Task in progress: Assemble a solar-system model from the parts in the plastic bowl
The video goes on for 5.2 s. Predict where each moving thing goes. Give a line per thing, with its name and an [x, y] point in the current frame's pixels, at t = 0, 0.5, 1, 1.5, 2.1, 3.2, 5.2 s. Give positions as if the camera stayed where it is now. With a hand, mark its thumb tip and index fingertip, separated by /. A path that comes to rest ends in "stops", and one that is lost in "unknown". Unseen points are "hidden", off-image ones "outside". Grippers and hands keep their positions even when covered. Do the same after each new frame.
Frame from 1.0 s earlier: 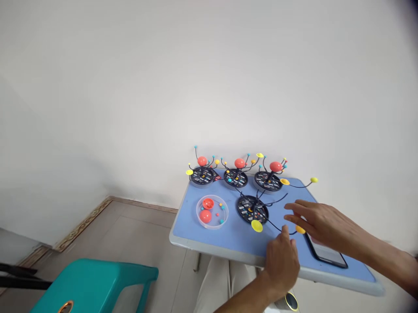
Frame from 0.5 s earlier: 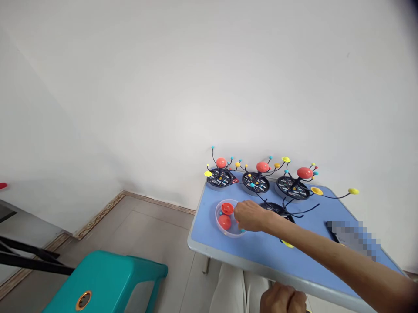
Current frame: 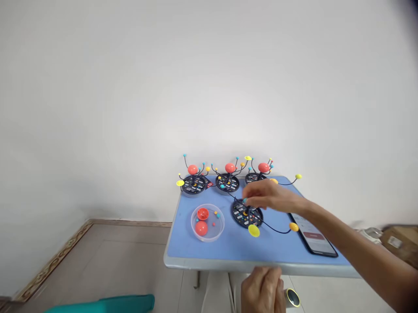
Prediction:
large teal planet ball: [246, 201] [294, 191] [289, 192] [286, 193] [284, 196] hidden hidden
left hand: [274, 281]/[282, 270] [284, 199]/[282, 192] [280, 197]/[277, 193] [277, 197]/[277, 193] [278, 199]/[282, 198] [280, 200]/[284, 201] [280, 206]/[282, 207]
right hand: [245, 201]/[242, 204] [293, 190]/[289, 191] [289, 190]/[285, 191] [286, 194]/[281, 193] [285, 196]/[278, 193] unknown

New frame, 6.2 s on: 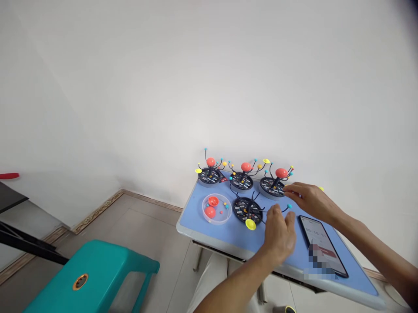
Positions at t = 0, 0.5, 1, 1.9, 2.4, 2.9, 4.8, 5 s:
medium blue planet ball: [227, 207] hidden hidden [239, 190] [237, 191] hidden [242, 194] [242, 194]
black model base with wire arms: [248, 210] [248, 210] [248, 210] [248, 210] [249, 211] [251, 214] [252, 219] [252, 219]
left hand: [289, 213]/[284, 206] [236, 259]/[246, 254] [216, 220]/[222, 215] [236, 194]/[241, 198] [235, 195]/[240, 200] [235, 197]/[241, 201] [204, 211]/[207, 207] [208, 218]/[212, 212]
right hand: [285, 192]/[281, 195] [222, 203]/[222, 209] [232, 187]/[230, 190] [240, 191]/[240, 190] [240, 192]/[238, 191] [244, 192]/[241, 200] [217, 203]/[216, 208] [212, 205]/[212, 207]

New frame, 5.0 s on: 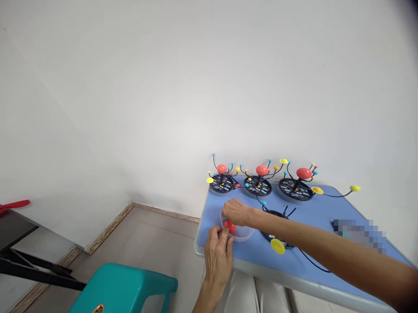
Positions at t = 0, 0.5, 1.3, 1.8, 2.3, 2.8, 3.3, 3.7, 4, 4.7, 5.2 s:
small teal planet ball: hidden hidden hidden [264, 183] [259, 187] [258, 187] hidden hidden hidden hidden [259, 193]
left hand: [230, 235]/[232, 227] [230, 236]/[232, 229] [228, 219]/[230, 215] [253, 198]/[257, 198] [258, 196]/[262, 201] [259, 195]/[263, 202] [260, 195]/[265, 202] [260, 198]/[266, 202] [258, 196]/[264, 202] [231, 222]/[240, 221] [224, 224]/[230, 229]
right hand: [231, 217]/[230, 220] [232, 216]/[231, 217] [241, 199]/[241, 202] [262, 187]/[266, 188] [257, 191]/[260, 192] [257, 191]/[259, 192] [260, 192]/[257, 194] [261, 191]/[260, 198] [258, 191]/[261, 197] [255, 210]/[255, 216] [239, 215]/[240, 220]

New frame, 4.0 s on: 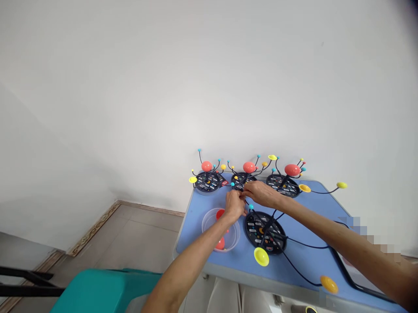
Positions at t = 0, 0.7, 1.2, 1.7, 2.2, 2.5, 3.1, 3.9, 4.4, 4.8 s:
small orange planet ball: hidden hidden hidden [265, 188] [316, 205] [310, 211] [294, 212] [285, 211] [282, 211] [280, 212]
left hand: [244, 196]/[250, 202] [213, 227]/[224, 224] [206, 230]/[213, 234] [220, 215]/[230, 213] [285, 216]/[283, 200] [279, 217]/[283, 212] [281, 216]/[284, 210] [283, 217]/[288, 217] [281, 217]/[286, 220] [283, 221]/[285, 218]
right hand: [244, 191]/[247, 197] [238, 215]/[238, 221] [224, 218]/[224, 222] [264, 189]/[261, 192] [316, 207]/[310, 202] [311, 213]/[303, 207] [293, 215]/[286, 212] [290, 211]/[283, 217] [298, 215]/[286, 217] [294, 214]/[286, 219]

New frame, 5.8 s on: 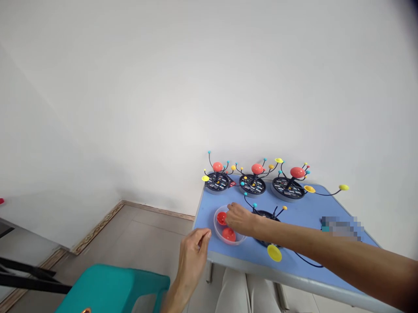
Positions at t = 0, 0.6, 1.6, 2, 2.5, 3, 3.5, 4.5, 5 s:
small pink planet ball: hidden [279, 182] [277, 204] stops
left hand: [209, 231]/[214, 233] [269, 215]/[277, 215] [272, 209]/[279, 216] [271, 209]/[275, 213] [269, 209]/[274, 211] [270, 209]/[274, 212] [272, 208]/[276, 210] [214, 229]/[219, 226] [215, 231]/[220, 226]
right hand: [233, 222]/[234, 230] [282, 186]/[277, 187] [283, 205]/[278, 206] [283, 205]/[276, 207] [282, 204]/[274, 209] [281, 206]/[276, 211] [278, 205]/[276, 208] [233, 229]/[235, 228] [235, 237]/[231, 235]

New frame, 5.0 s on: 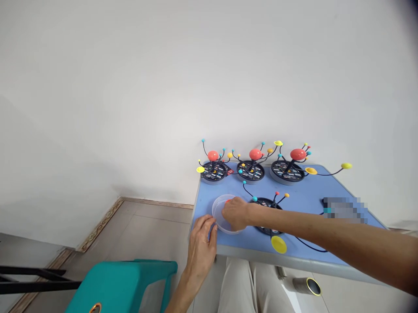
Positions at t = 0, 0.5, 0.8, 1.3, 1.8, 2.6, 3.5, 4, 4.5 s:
tiny yellow planet ball: hidden hidden hidden [319, 211] [304, 217] hidden hidden [290, 213] [290, 213]
pair of red sun halves: [234, 218] [234, 218] [234, 218] [234, 218] [234, 218] [234, 218] [234, 218] [240, 213] [230, 207]
left hand: [213, 224]/[219, 219] [215, 224]/[219, 218] [220, 231]/[220, 221] [285, 213]/[295, 218] [289, 219]/[295, 225] [292, 217]/[292, 224] [268, 217]/[276, 220] [237, 221]/[245, 212] [241, 216]/[238, 207]
right hand: [235, 227]/[231, 225] [235, 225]/[231, 226] [272, 199]/[268, 204] [323, 214]/[312, 210] [306, 219]/[299, 218] [297, 216]/[290, 220] [288, 211]/[295, 218] unknown

